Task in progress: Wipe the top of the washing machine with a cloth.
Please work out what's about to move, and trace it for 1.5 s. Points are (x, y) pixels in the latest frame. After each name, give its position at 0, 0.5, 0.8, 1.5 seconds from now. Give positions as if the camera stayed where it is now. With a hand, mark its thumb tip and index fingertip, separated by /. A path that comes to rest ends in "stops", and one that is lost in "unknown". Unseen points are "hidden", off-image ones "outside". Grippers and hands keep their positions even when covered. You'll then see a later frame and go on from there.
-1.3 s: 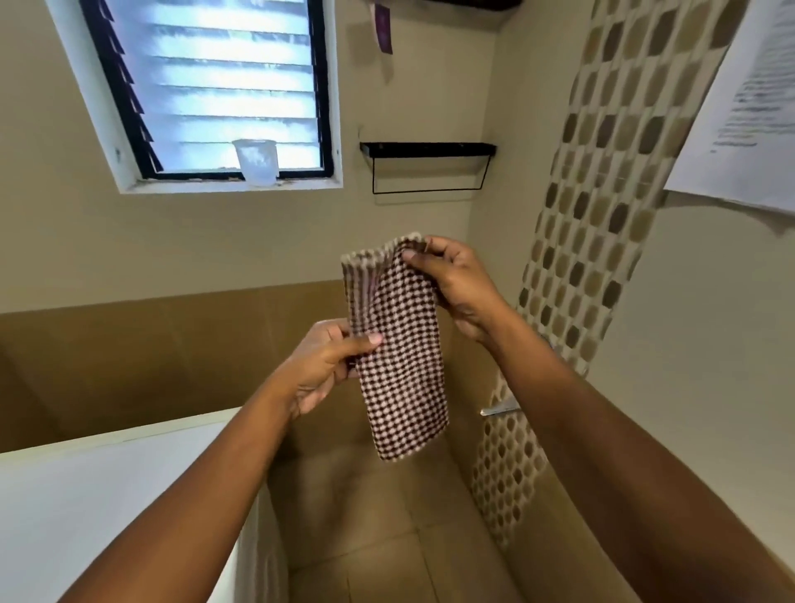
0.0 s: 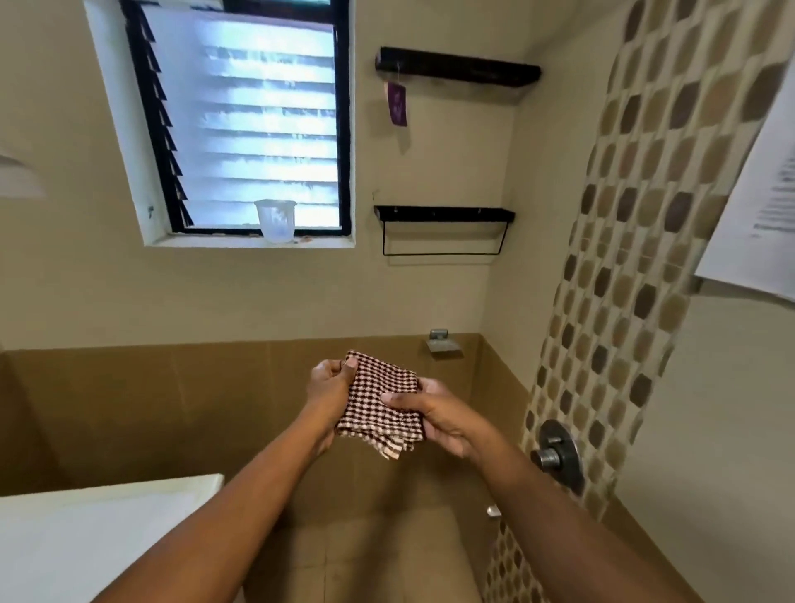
red and white checkered cloth: (379, 404) (382, 286) (378, 257) (407, 204)
left hand: (353, 359)/(356, 370) (366, 288)/(363, 270) (363, 258)/(365, 247) (394, 201)/(393, 197)
right hand: (383, 404)/(386, 385) (390, 283)/(399, 272) (391, 254)/(405, 241) (418, 200)/(424, 203)

